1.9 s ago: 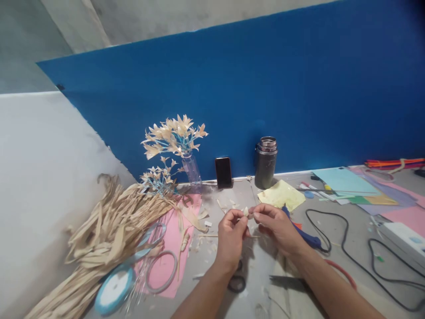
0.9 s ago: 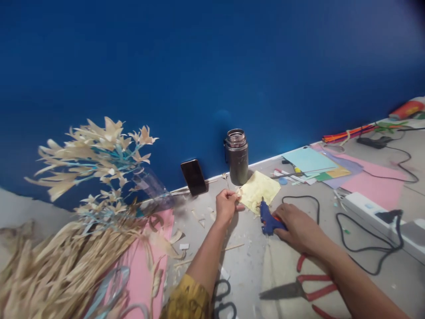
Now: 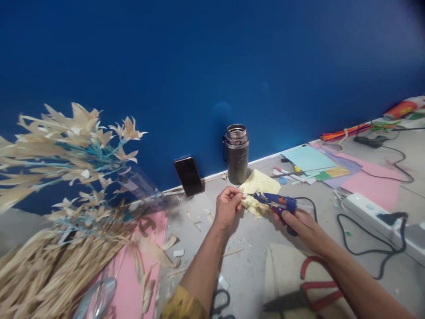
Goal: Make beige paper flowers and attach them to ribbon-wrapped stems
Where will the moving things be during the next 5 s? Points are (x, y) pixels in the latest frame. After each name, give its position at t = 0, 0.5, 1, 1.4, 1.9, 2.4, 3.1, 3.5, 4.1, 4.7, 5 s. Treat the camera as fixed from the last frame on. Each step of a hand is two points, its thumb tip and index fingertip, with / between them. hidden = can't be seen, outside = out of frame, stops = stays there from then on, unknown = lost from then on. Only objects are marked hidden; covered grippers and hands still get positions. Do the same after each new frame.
blue hot glue gun: (279, 203) (280, 203) (280, 205) (276, 208) (273, 227) stops
small beige paper flower: (243, 194) (242, 194) (243, 194) (243, 194) (263, 203) (271, 223) (275, 269) (276, 264) (283, 266) (283, 266) (288, 266)
left hand: (244, 193)/(239, 194) (244, 192)/(239, 195) (243, 193)/(239, 195) (242, 192)/(238, 194) (263, 201)/(255, 203) (272, 226)/(262, 223) (275, 282)/(272, 267) (284, 284)/(268, 258) (290, 290)/(273, 261) (293, 285)/(271, 251) (296, 290)/(270, 252)
right hand: (281, 210)/(275, 221) (280, 212)/(273, 217) (279, 215)/(270, 216) (276, 215)/(272, 213) (272, 212)/(270, 208) (282, 225)/(279, 222) (304, 252)/(296, 247) (291, 263)/(287, 260) (297, 267)/(295, 264) (294, 262)/(291, 264) (302, 264)/(299, 267)

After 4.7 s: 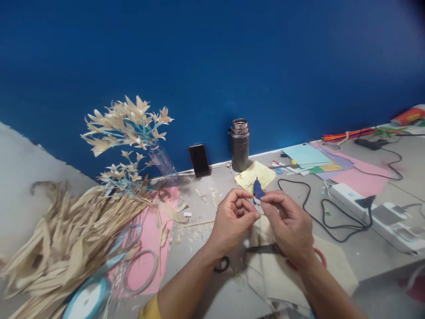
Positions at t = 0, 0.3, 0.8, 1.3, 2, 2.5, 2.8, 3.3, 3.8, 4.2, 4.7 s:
small beige paper flower: (258, 205) (260, 203) (261, 212) (262, 217) (261, 219) (259, 210) (256, 211) (251, 215) (246, 212) stops
left hand: (262, 213)/(252, 198) (261, 211)/(251, 198) (262, 208)/(256, 214) (263, 212)/(257, 217) (266, 216)/(256, 216) (260, 213)/(252, 210) (252, 211)/(247, 210) (249, 213)/(252, 214) (248, 212)/(245, 215) (249, 219)/(247, 223) (251, 215)/(248, 222)
right hand: (265, 203)/(263, 204) (269, 203)/(267, 204) (274, 208)/(272, 209) (279, 218)/(268, 220) (276, 219)/(261, 222) (263, 211)/(261, 220) (261, 211)/(264, 225) (254, 211)/(259, 225) (249, 217)/(252, 220) (249, 221)/(255, 226) (249, 217)/(256, 225)

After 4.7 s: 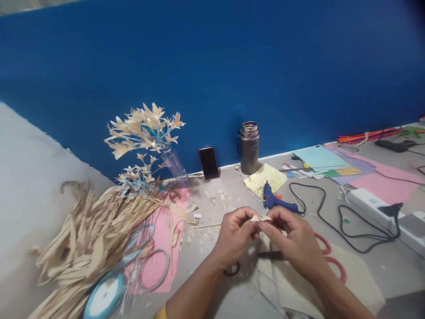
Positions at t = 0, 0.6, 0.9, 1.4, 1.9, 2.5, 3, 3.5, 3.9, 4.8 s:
small beige paper flower: (259, 219) (260, 222) (262, 222) (265, 225) (259, 228) (237, 225) (231, 222) (209, 215) (205, 215) (206, 205)
left hand: (263, 219)/(260, 226) (264, 222)/(259, 229) (264, 223)/(259, 229) (265, 226)/(264, 225) (261, 232)/(259, 234) (232, 225)/(235, 237) (229, 225)/(228, 228) (210, 216)/(208, 222) (206, 214)/(205, 223) (210, 206)/(207, 212)
right hand: (262, 221)/(269, 229) (267, 220)/(270, 226) (269, 225)/(269, 220) (272, 227)/(271, 213) (268, 230)/(264, 220) (262, 234)/(261, 238) (250, 211)/(251, 218) (233, 195)/(232, 198) (226, 198)/(223, 195) (220, 197)/(223, 198)

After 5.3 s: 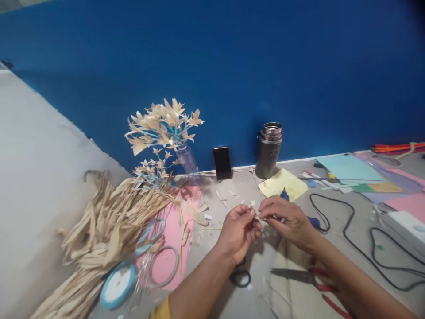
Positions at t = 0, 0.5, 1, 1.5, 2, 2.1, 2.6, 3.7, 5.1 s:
blue hot glue gun: (287, 198) (287, 198) (288, 208) (299, 193) (292, 186) stops
small beige paper flower: (253, 208) (265, 198) (262, 181) (261, 183) (262, 178) stops
small beige paper petal: (258, 216) (272, 206) hidden hidden hidden hidden hidden hidden hidden
left hand: (259, 209)/(251, 212) (270, 199)/(262, 202) (266, 176)/(259, 182) stops
right hand: (265, 213)/(260, 219) (281, 205)/(277, 208) (302, 219)/(299, 210) (303, 198)/(299, 200) (295, 193)/(293, 207) (294, 193)/(293, 207) (295, 194)/(293, 206) (291, 196)/(286, 200) (291, 198)/(286, 201)

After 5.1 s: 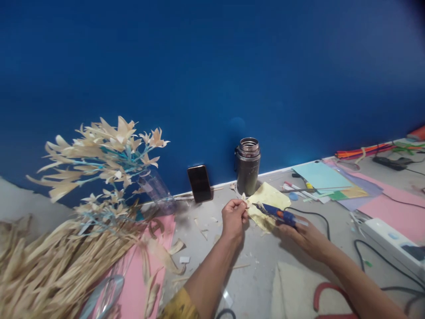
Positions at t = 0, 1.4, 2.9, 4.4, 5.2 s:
blue hot glue gun: (279, 214) (283, 226) stops
small beige paper flower: (245, 200) (272, 212) (273, 221) (274, 222) (277, 223)
left hand: (248, 201)/(243, 206) (274, 213)/(266, 214) (266, 216)/(272, 222) (269, 217)/(274, 218) (275, 218)/(274, 219)
right hand: (279, 225)/(274, 226) (274, 216)/(278, 218) (294, 217)/(289, 219) (291, 221)/(279, 220) (295, 224)/(285, 222)

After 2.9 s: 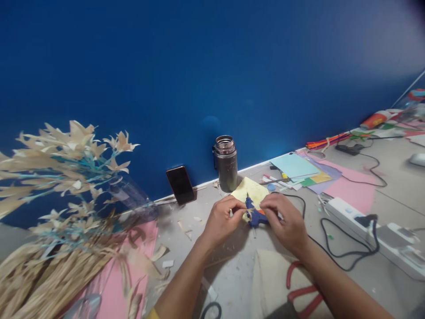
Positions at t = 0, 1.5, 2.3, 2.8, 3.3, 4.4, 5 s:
small beige paper flower: (248, 214) (249, 214) (250, 214) (251, 213) (245, 206) (257, 216) (255, 214)
left hand: (242, 210)/(247, 214) (245, 210)/(249, 210) (249, 211)/(249, 211) (248, 211)/(250, 207) (247, 204)/(242, 204) (257, 216)/(254, 216) (256, 215)/(253, 218)
right hand: (265, 207)/(261, 210) (262, 211)/(252, 212) (266, 214)/(256, 213) (263, 214)/(253, 213) (262, 206)/(258, 206) (257, 209)/(261, 217) (259, 207)/(260, 216)

